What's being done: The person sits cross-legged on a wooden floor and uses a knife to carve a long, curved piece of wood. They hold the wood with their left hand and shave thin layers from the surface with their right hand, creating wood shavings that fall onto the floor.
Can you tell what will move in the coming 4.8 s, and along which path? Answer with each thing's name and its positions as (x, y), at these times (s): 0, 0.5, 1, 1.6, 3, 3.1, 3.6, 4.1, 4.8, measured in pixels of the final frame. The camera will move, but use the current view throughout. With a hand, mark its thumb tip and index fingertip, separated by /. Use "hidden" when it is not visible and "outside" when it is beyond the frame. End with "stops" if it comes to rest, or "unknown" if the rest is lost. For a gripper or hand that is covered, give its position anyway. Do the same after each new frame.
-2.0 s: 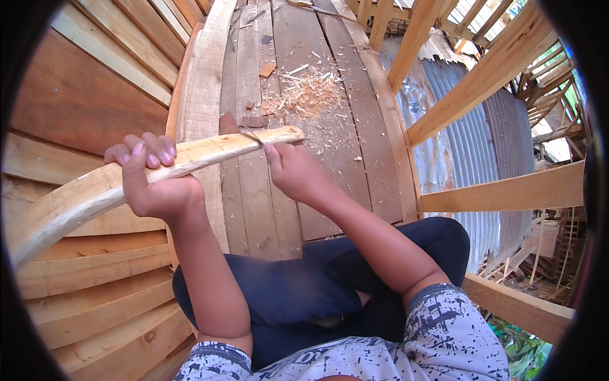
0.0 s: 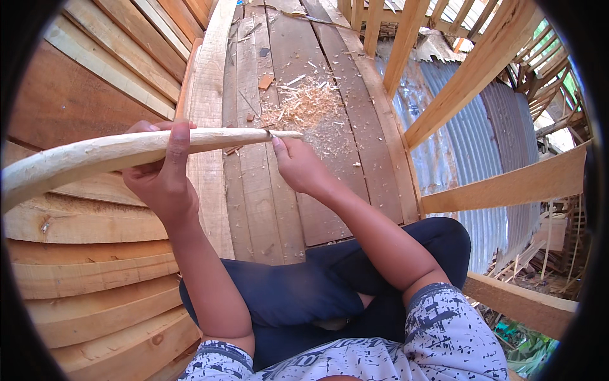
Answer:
long curved piece of pale wood: (157, 145) (147, 182) (150, 187) (152, 183) (161, 186) (155, 191) (157, 183) (159, 172) (159, 185)
thin-bladed carving knife: (267, 132) (270, 133) (283, 125) (279, 131) (306, 128) (284, 135) (310, 129) (280, 129) (299, 141)
left hand: (173, 129)/(161, 131) (166, 159)/(171, 165) (212, 152)/(214, 158) (204, 152)/(205, 162) (211, 169)/(206, 175) (209, 170)/(204, 177) (204, 172)/(200, 177) (202, 153)/(184, 112) (182, 157)/(168, 153)
right hand: (279, 139)/(282, 157) (283, 140)/(285, 158) (288, 136)/(295, 153) (293, 135)/(298, 152) (307, 136)/(310, 149) (296, 138)/(299, 149) (312, 138)/(314, 151) (289, 134)/(300, 154) (299, 143)/(305, 163)

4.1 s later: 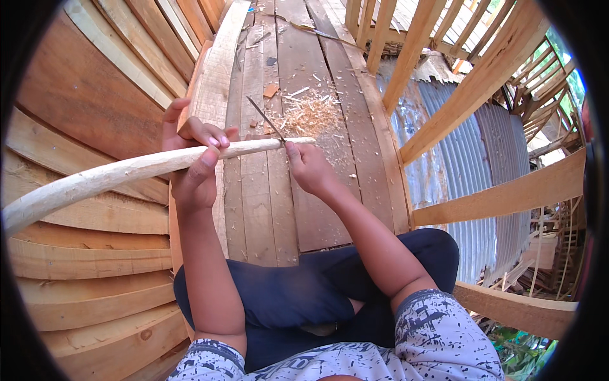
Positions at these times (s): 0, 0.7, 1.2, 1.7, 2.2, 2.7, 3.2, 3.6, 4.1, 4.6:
long curved piece of pale wood: (169, 161) (165, 174) (153, 178) (157, 176) (155, 177) (158, 174) (154, 175) (154, 176) (159, 171) (153, 179)
thin-bladed carving knife: (280, 136) (296, 149) (271, 154) (284, 152) (278, 154) (286, 154) (270, 157) (252, 159) (300, 155) (261, 155)
left hand: (214, 147)/(199, 107) (191, 150)/(178, 144) (176, 151)/(164, 151) (178, 147)/(168, 160) (178, 148)/(168, 157) (180, 156)/(165, 157) (173, 160)/(161, 160) (176, 163)/(162, 163) (180, 156)/(164, 155) (168, 151)/(161, 163)
right hand: (288, 141)/(296, 161) (296, 151)/(300, 171) (287, 160)/(293, 176) (285, 157)/(290, 172) (290, 158)/(294, 173) (285, 159)/(289, 175) (279, 161)/(287, 175) (272, 163)/(279, 176) (297, 161)/(301, 176) (275, 159)/(282, 176)

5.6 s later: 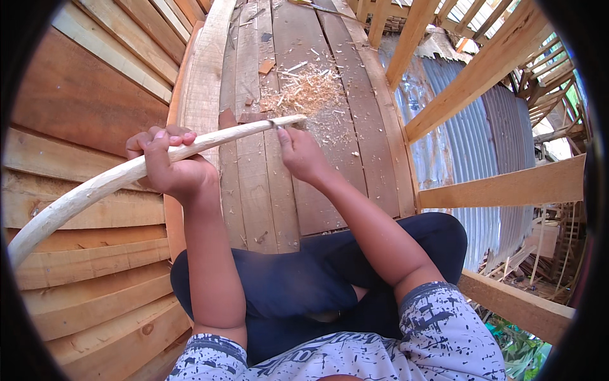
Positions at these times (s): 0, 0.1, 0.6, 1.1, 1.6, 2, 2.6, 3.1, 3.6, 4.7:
long curved piece of pale wood: (141, 166) (146, 163) (144, 164) (145, 167) (149, 163) (147, 168) (141, 161) (146, 153) stops
thin-bladed carving knife: (273, 124) (290, 121) (267, 123) (267, 125) (306, 126) (277, 124) (290, 124) (288, 119) (310, 115) (287, 112)
left hand: (163, 132)/(155, 146) (167, 132)/(158, 144) (168, 133)/(159, 144) (166, 133)/(156, 145) (169, 131)/(162, 144) (169, 136)/(161, 147) (148, 126)/(147, 140) (153, 104)/(159, 121) (172, 132)/(174, 115) (163, 133)/(176, 143)
right hand: (282, 131)/(287, 148) (293, 129)/(297, 145) (281, 129)/(286, 143) (280, 130)/(286, 145) (298, 130)/(301, 145) (288, 128)/(291, 144) (295, 133)/(299, 147) (293, 121)/(298, 138) (312, 121)/(313, 139) (295, 122)/(300, 137)

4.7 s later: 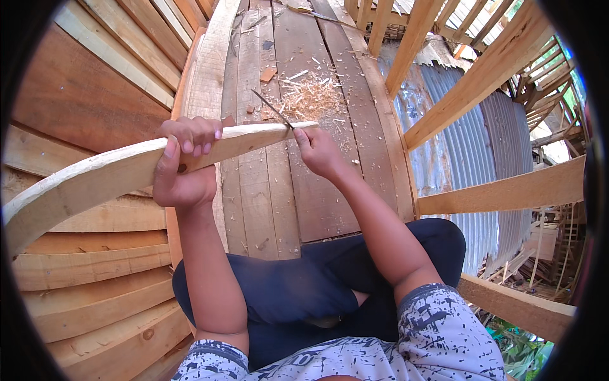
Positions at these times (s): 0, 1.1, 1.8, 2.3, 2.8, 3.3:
long curved piece of pale wood: (147, 163) (157, 166) (158, 169) (157, 164) (156, 171) (159, 170)
thin-bladed carving knife: (286, 122) (302, 125) (299, 129) (307, 127) (287, 133) (322, 133)
left hand: (168, 143)/(180, 153) (187, 160)/(196, 165) stops
right hand: (295, 132)/(299, 146) (308, 131)/(314, 147) (305, 132)/(315, 148) (303, 134)/(313, 149) (302, 136)/(312, 150) (319, 135)/(326, 146)

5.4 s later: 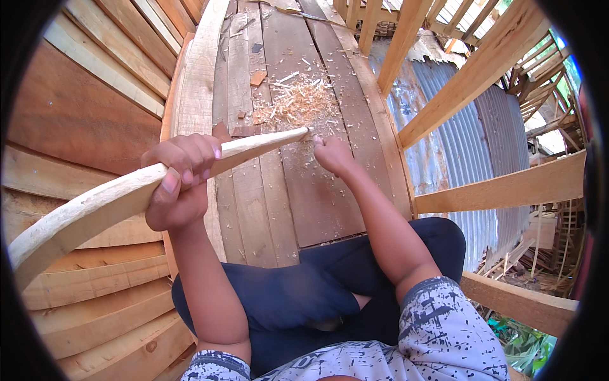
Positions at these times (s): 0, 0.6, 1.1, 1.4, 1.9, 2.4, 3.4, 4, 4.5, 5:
thin-bladed carving knife: (311, 133) (296, 133) (296, 124) (269, 132) (297, 130) (265, 134) (287, 133) (311, 132) (261, 133) (276, 125)
left hand: (172, 178)/(180, 180) (168, 179)/(176, 180) (171, 180)/(182, 179) (159, 174)/(167, 174) (158, 169)/(164, 171) (156, 174)/(161, 176) (164, 179)/(171, 180) (164, 177)/(170, 177) (160, 172)/(165, 176) (160, 167)/(165, 169)
right hand: (314, 136)/(320, 151) (297, 135)/(302, 152) (301, 133)/(308, 152) (285, 136)/(290, 153) (297, 135)/(298, 151) (279, 136)/(283, 150) (297, 137)/(302, 152) (309, 136)/(313, 152) (276, 135)/(286, 158) (285, 134)/(291, 150)

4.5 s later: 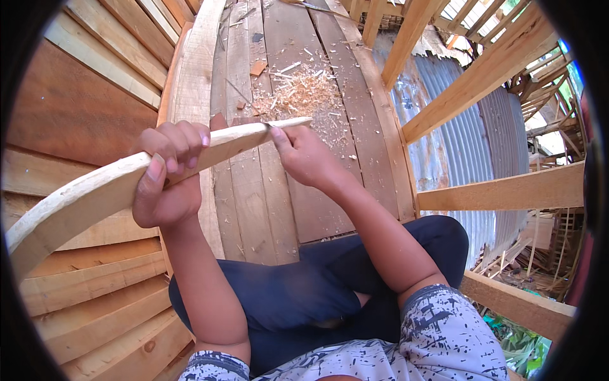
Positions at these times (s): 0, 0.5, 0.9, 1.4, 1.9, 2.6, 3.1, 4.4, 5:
long curved piece of pale wood: (131, 177) (133, 173) (130, 176) (127, 177) (124, 184) (125, 185) (121, 185) (131, 112) (138, 91)
thin-bladed carving knife: (265, 124) (282, 116) (300, 121) (264, 123) (284, 115) (308, 126) (277, 120) (302, 123) (311, 115)
left hand: (157, 167)/(163, 171) (157, 162)/(163, 163) (156, 150)/(163, 159) (153, 145)/(164, 158) (163, 170)/(171, 169) (186, 177)/(196, 176) (208, 185)/(214, 168) (200, 113)/(190, 97) (208, 105)/(204, 95)
right hand: (282, 127)/(291, 151) (291, 126)/(296, 143) (301, 128)/(305, 143) (281, 127)/(287, 142) (294, 124)/(303, 143) (310, 131)/(317, 151) (293, 129)/(297, 145) (301, 128)/(301, 140) (301, 125)/(301, 137)

